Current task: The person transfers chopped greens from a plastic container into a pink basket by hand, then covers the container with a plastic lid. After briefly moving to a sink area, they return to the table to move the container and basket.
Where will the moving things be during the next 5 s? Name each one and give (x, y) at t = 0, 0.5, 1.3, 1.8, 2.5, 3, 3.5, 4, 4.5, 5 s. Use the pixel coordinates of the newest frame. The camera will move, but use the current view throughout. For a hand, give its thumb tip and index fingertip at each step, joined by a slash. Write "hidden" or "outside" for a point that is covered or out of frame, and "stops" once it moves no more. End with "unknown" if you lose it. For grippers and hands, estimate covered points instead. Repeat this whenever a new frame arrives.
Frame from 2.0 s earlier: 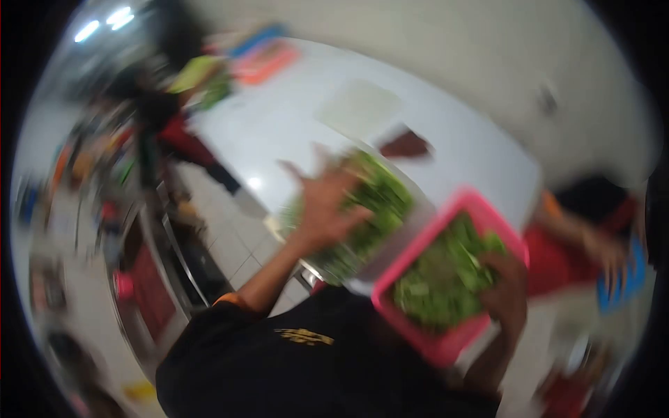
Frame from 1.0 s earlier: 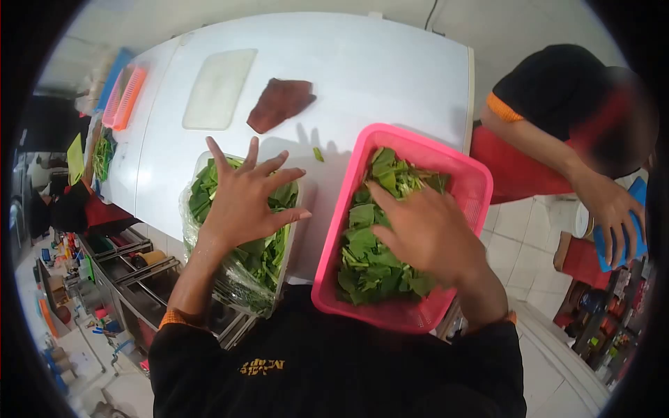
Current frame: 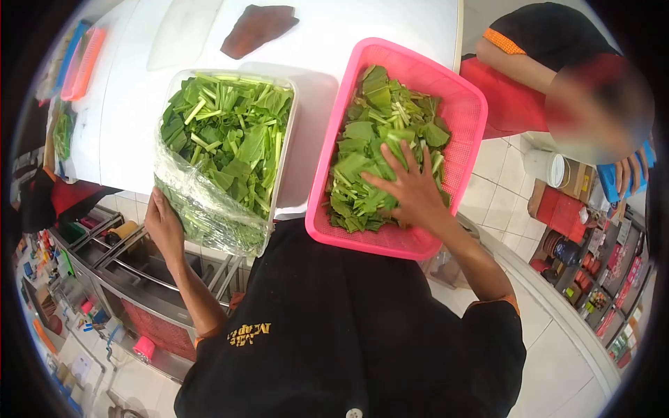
clear plastic wrap: (204, 209) (204, 209) (204, 209) (204, 209) (211, 227) (174, 199) (176, 237) (164, 228) (182, 225) (201, 224)
handful of chopped greens: hidden hidden hidden hidden hidden hidden (188, 146) (202, 157) hidden hidden
left hand: (157, 191)/(164, 193) (157, 187)/(161, 188) (160, 188)/(161, 189) (173, 181)/(135, 162) (184, 212)/(183, 225) (218, 217)/(216, 220) (178, 277)/(189, 278) (181, 266)/(188, 264) (177, 237)/(186, 241) (168, 240)/(178, 235)
right hand: (386, 199)/(373, 165) (372, 209)/(379, 154) (224, 183)/(179, 134) (196, 186)/(162, 160) (188, 184)/(174, 164) (186, 205)/(171, 177) (198, 157)/(176, 137) (187, 137)/(191, 122) (402, 198)/(407, 156) (364, 148)/(370, 145)

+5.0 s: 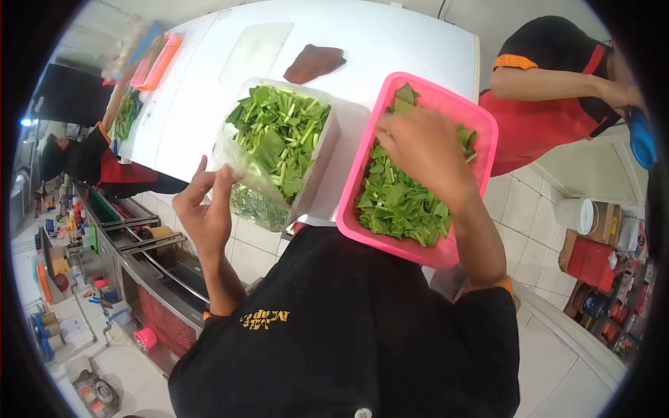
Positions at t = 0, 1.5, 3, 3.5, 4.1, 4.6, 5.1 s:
clear plastic wrap: (249, 183) hidden (221, 177) (216, 169) (247, 204) (263, 205) (263, 205)
handful of chopped greens: hidden hidden (261, 127) (301, 95) hidden hidden hidden

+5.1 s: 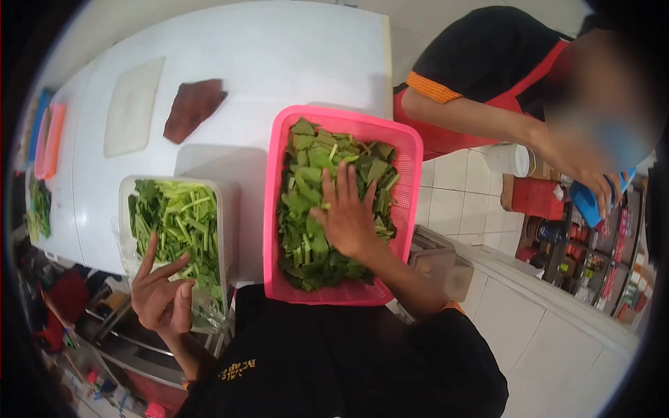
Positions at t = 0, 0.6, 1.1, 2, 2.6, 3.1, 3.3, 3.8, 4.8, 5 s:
left hand: (182, 280)/(184, 283) (193, 275)/(192, 277) (191, 284)/(194, 279) (181, 286)/(188, 276) (180, 316)/(185, 307) (163, 325)/(158, 299) (152, 312)/(156, 300) (164, 379)/(171, 373) (176, 373)/(186, 360) (171, 370)/(182, 358)
right hand: (314, 209)/(330, 170) (315, 240)/(338, 184) (306, 244)/(330, 181) (317, 227)/(327, 175) (318, 236)/(349, 170) (314, 264)/(351, 218) (319, 268)/(359, 224) (221, 301)/(203, 282) (186, 257)/(161, 228) (173, 257)/(153, 221)

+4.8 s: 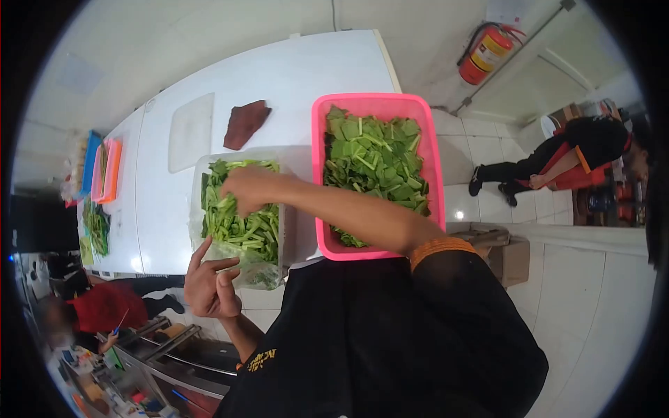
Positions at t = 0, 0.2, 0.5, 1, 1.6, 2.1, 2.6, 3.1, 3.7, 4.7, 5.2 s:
handful of chopped greens: (228, 196) (228, 186) (334, 131) hidden hidden hidden hidden hidden hidden hidden hidden
left hand: (219, 267)/(233, 270) (215, 259)/(230, 265) (205, 253)/(221, 260) (206, 249)/(221, 254) (206, 249)/(220, 251) (197, 289)/(210, 291) (203, 311)/(211, 320) (200, 295)/(211, 310) (191, 297)/(202, 304) (188, 269)/(202, 269) (185, 268)/(197, 267)
right hand: (247, 216)/(226, 196) (237, 207)/(221, 184) (355, 149)/(333, 129) (403, 143)/(397, 115) (368, 147)/(368, 129) (249, 224)/(237, 198) (224, 215)/(214, 184) (226, 219)/(213, 197) (215, 197)/(208, 181) (407, 200)/(395, 170) (362, 229)/(349, 201)

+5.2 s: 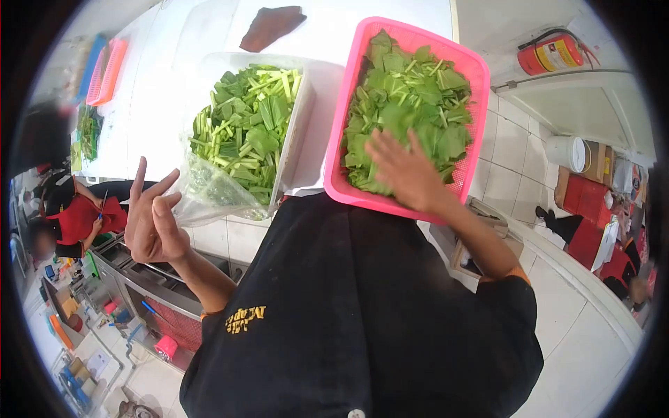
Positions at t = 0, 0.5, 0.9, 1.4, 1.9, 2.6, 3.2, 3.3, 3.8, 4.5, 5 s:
left hand: (155, 194)/(171, 191) (155, 177)/(174, 180) (157, 209)/(167, 210) (142, 232)/(140, 223) (228, 270)/(217, 260) (320, 335)/(308, 332) (335, 377)/(305, 386) (329, 388)/(297, 402) outside (309, 301)/(288, 302) (178, 367)/(155, 387)
right hand: (377, 175)/(371, 139) (404, 138)/(400, 102) (390, 116)/(387, 66) (260, 188)/(225, 177) (224, 181)/(206, 177) (223, 162)/(216, 150) (262, 198)/(243, 188) (257, 191)/(244, 182) (236, 141)/(230, 137) (261, 198)/(263, 188) (261, 162)/(210, 131)

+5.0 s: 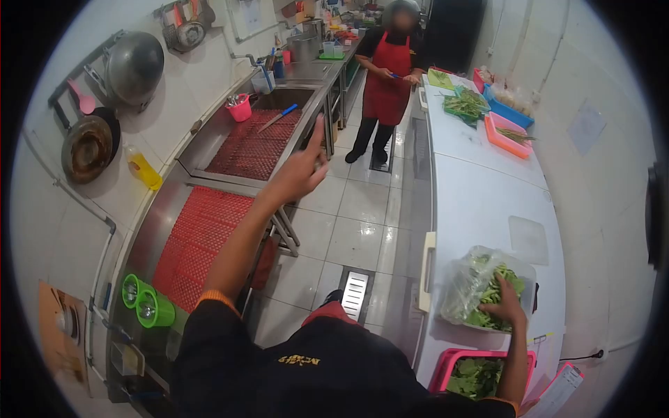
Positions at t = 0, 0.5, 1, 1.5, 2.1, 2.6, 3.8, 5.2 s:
clear plastic container of chopped greens: (489, 293) (489, 293) (489, 293) (489, 293) (489, 293) (489, 293) (491, 270) (506, 256)
clear plastic wrap: (463, 285) (463, 285) (463, 285) (463, 285) (463, 285) (463, 285) (502, 227) (505, 255)
handful of chopped greens: (504, 287) (531, 300) (540, 357) hidden hidden hidden hidden hidden
left hand: (324, 168)/(314, 116) (362, 82)/(361, 35) (293, 346)/(296, 338) (393, 285)/(380, 270) (448, 285)/(440, 261) (293, 298)/(287, 303) (509, 219)/(507, 222) (483, 275)/(487, 273)
right hand: (480, 312)/(498, 274) (527, 302)/(531, 295) (538, 355)/(542, 349) (503, 362)/(518, 357) (510, 331)/(526, 325) (512, 313)/(530, 309) (502, 311)/(489, 316) (512, 316)/(512, 314)

